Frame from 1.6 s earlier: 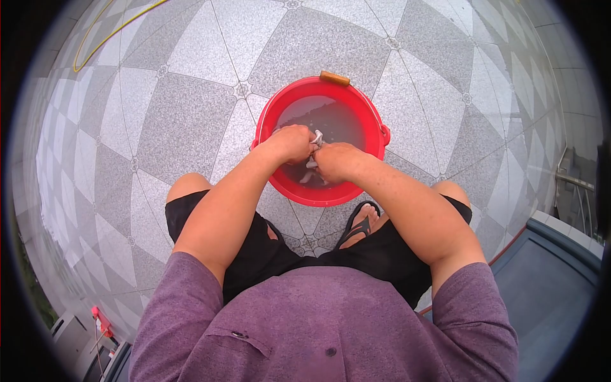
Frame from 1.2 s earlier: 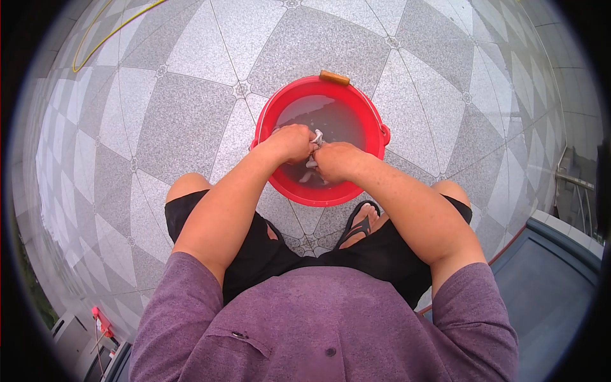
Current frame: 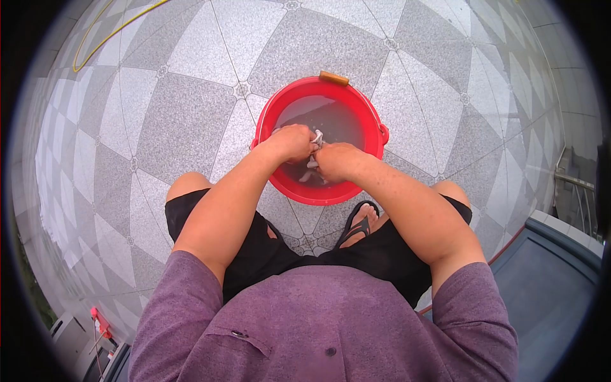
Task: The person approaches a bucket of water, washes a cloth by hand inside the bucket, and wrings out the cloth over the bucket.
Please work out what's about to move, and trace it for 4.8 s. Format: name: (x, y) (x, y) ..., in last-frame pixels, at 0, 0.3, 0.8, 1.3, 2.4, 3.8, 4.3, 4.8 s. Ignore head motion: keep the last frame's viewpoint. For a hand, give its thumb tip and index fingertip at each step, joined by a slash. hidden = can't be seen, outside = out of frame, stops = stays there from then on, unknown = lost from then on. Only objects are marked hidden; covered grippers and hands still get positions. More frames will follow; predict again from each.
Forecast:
wet white cloth: (315, 150) (315, 150) (315, 150) (314, 149) (314, 149) (316, 150) (314, 163) (316, 137)
left hand: (315, 147)/(309, 148) (315, 145)/(307, 149) (314, 146)/(308, 148) (313, 149)/(309, 149) (314, 151)/(309, 148) (311, 138)/(307, 132) (303, 144)/(299, 144) (298, 118)/(308, 125)
right hand: (326, 173)/(323, 167) (327, 174)/(325, 168) (327, 174)/(325, 167) (327, 172)/(324, 165) (326, 174)/(325, 166) (324, 152)/(332, 143) (331, 142)/(332, 135) (322, 113)/(315, 111)

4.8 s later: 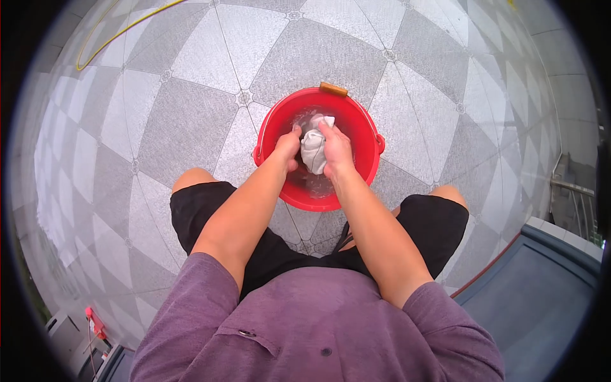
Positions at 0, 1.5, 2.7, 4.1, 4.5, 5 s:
wet white cloth: (315, 146) (311, 153) (318, 159) (318, 157) (298, 154) (313, 140)
left hand: (298, 127)/(307, 134) (301, 123)/(313, 126) (299, 140)/(302, 144) (300, 139)/(302, 144) (299, 114)/(310, 122) (301, 119)/(308, 125)
right hand: (321, 123)/(315, 121) (318, 130)/(307, 130) (336, 131)/(326, 134) (337, 136)/(328, 138) (294, 146)/(287, 147) (319, 109)/(323, 114)

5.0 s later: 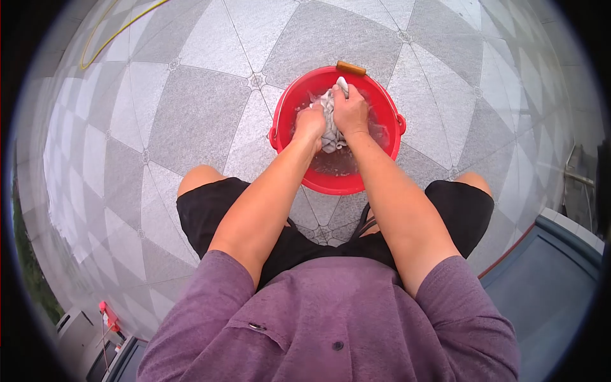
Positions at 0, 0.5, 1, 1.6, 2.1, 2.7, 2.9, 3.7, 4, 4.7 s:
wet white cloth: (330, 120) (334, 135) (317, 121) (335, 130) (332, 145) (317, 116) (334, 125) (333, 122) (321, 117) (334, 122)
left hand: (317, 99)/(325, 105) (325, 126)/(322, 123) (318, 100)/(331, 98) (326, 108)/(326, 116) (312, 119)/(316, 124) (317, 106)/(325, 102) (324, 110)/(329, 111) (313, 108)/(326, 110) (318, 98)/(336, 94) (327, 110)/(326, 101)
right hand: (336, 88)/(340, 93) (341, 131)/(342, 129) (303, 115)/(299, 119) (349, 109)/(352, 107) (356, 114)/(349, 121) (308, 118)/(311, 113) (340, 102)/(343, 102) (351, 95)/(335, 97) (295, 126)/(292, 128) (351, 111)/(355, 117)

